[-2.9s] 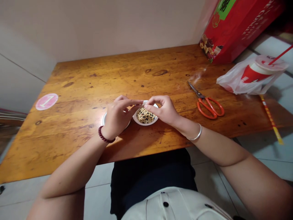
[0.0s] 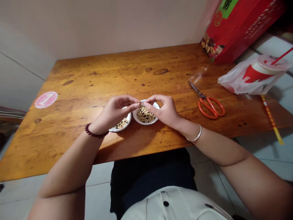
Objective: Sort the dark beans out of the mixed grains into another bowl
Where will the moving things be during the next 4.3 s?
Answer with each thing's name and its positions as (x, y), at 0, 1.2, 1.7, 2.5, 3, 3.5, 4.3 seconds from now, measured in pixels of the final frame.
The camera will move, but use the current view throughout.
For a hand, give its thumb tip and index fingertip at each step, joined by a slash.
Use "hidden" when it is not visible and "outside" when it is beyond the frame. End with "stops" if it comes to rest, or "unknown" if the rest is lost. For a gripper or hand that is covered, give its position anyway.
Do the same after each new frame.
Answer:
left hand: (142, 106)/(140, 106) (141, 106)/(140, 104) (140, 106)/(139, 105) (142, 105)/(137, 101) (143, 104)/(137, 100) (142, 102)/(136, 101) (142, 104)/(140, 104)

